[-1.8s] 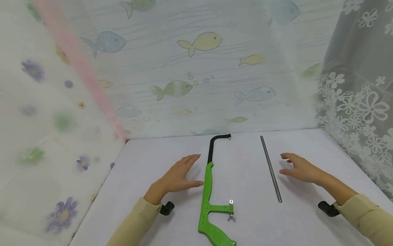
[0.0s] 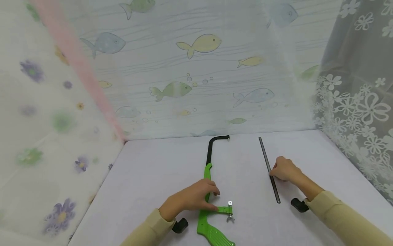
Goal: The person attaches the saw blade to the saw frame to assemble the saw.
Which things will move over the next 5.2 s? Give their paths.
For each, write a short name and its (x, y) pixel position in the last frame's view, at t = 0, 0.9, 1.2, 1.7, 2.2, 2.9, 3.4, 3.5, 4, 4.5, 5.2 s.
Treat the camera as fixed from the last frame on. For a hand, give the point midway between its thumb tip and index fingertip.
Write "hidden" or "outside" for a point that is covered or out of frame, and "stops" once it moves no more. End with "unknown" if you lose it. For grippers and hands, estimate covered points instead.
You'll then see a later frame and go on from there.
thin metal saw blade: (269, 169) (270, 170) (269, 170) (269, 170) (269, 170) (269, 170) (269, 169) (269, 170) (269, 170) (268, 168) (258, 166)
green and black hacksaw frame: (207, 189) (207, 187) (207, 187) (207, 188) (207, 188) (207, 188) (207, 188) (207, 188) (207, 188) (206, 188) (203, 182)
left hand: (217, 203) (220, 211) (220, 212) (220, 212) (221, 211) (221, 212) (222, 212) (222, 212) (223, 213) (223, 211) (217, 204)
right hand: (271, 171) (272, 172) (273, 172) (273, 172) (273, 172) (272, 172) (271, 171) (272, 171) (270, 173) (269, 171) (257, 170)

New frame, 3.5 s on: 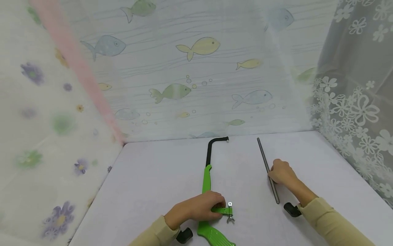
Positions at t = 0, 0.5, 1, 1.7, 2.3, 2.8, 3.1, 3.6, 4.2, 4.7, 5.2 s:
thin metal saw blade: (268, 170) (268, 170) (267, 169) (257, 167) (244, 168) (240, 167) (238, 166) (237, 166) (237, 167) (236, 168) (233, 168)
left hand: (222, 213) (223, 213) (223, 211) (217, 205) (219, 208) stops
right hand: (270, 172) (269, 173) (267, 171) (256, 170) (243, 172) (239, 170) (237, 169) (236, 169) (236, 171) (235, 173) (232, 175)

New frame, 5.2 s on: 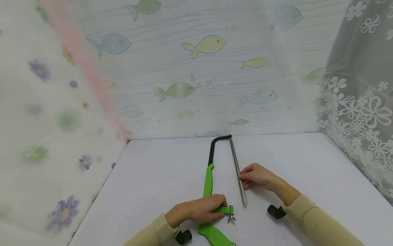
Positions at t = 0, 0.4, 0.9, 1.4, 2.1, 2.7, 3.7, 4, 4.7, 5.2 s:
right hand: (236, 178) (233, 180) (231, 181) (230, 181) (230, 181) (233, 186) (233, 214) (232, 216) (234, 220) (236, 224)

